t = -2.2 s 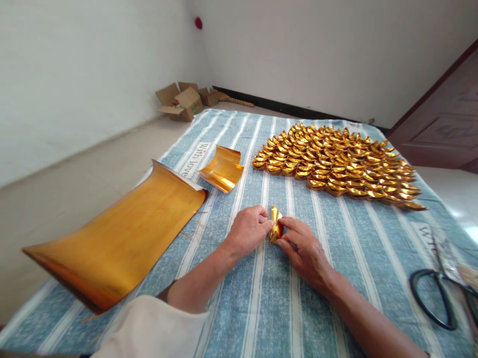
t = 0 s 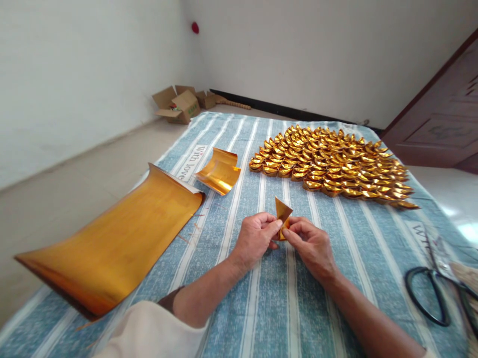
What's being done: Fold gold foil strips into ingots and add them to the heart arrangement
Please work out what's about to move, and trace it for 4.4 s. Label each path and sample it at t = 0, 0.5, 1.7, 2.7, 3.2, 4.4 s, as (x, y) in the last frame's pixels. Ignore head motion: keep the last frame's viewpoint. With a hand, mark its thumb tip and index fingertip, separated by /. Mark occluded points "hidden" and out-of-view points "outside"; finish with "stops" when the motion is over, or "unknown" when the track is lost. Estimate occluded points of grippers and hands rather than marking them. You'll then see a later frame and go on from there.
small folded gold foil piece: (282, 217) (282, 218) (284, 217) (281, 214) (281, 214) (293, 225)
right hand: (284, 231)/(287, 239) (283, 233)/(283, 239) (282, 234)/(287, 233) (280, 232)/(281, 237) (281, 231)/(283, 238) (294, 230)/(294, 216)

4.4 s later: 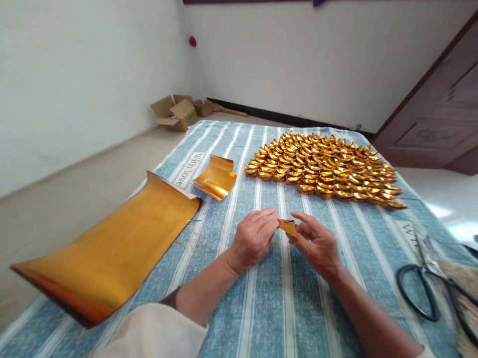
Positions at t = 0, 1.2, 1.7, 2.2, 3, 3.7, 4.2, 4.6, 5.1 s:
small folded gold foil piece: (288, 228) (274, 239) (274, 233) (274, 229) (272, 234) (271, 233) (270, 235) (270, 234) (269, 230)
left hand: (278, 228)/(285, 227) (272, 235)/(275, 236) (272, 236)/(273, 238) (270, 238)/(272, 237) (265, 238)/(274, 230) (265, 229)/(269, 229) (269, 227)/(269, 225) (271, 225)/(270, 226) (270, 226)/(267, 222)
right hand: (289, 233)/(288, 219) (280, 246)/(274, 246) (279, 244)/(273, 244) (275, 238)/(275, 241) (274, 232)/(275, 240) (272, 233)/(275, 241) (270, 235)/(272, 243) (270, 235)/(272, 245) (271, 236)/(274, 235)

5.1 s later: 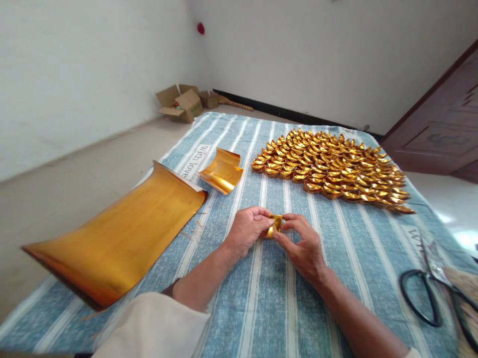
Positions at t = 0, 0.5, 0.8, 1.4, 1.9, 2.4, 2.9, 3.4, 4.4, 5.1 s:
small folded gold foil piece: (274, 226) (275, 223) (276, 225) (278, 221) (283, 222) (277, 219) (271, 221) (269, 219) (268, 219) (267, 213)
left hand: (276, 222)/(273, 218) (276, 220)/(272, 217) (277, 223)/(273, 218) (279, 221)/(274, 209) (281, 218)/(276, 213) (274, 218)/(273, 221) (272, 219)/(273, 222) (270, 218)/(267, 219) (269, 219)/(268, 219) (265, 214)/(266, 212)
right hand: (276, 232)/(280, 232) (277, 231)/(271, 228) (278, 231)/(271, 230) (277, 225)/(279, 226) (282, 224)/(283, 227) (275, 221)/(277, 224) (269, 223)/(273, 225) (267, 223)/(276, 218) (268, 224)/(266, 221) (268, 226)/(271, 218)

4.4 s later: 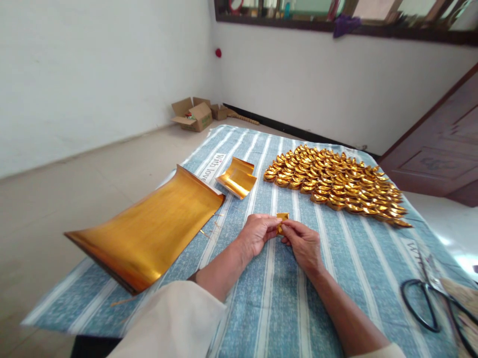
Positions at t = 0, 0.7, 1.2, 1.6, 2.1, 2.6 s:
left hand: (283, 221)/(282, 221) (279, 217)/(280, 215) (281, 217)/(285, 218) (281, 217)/(284, 218) (281, 217)/(286, 217) (285, 214)/(290, 215)

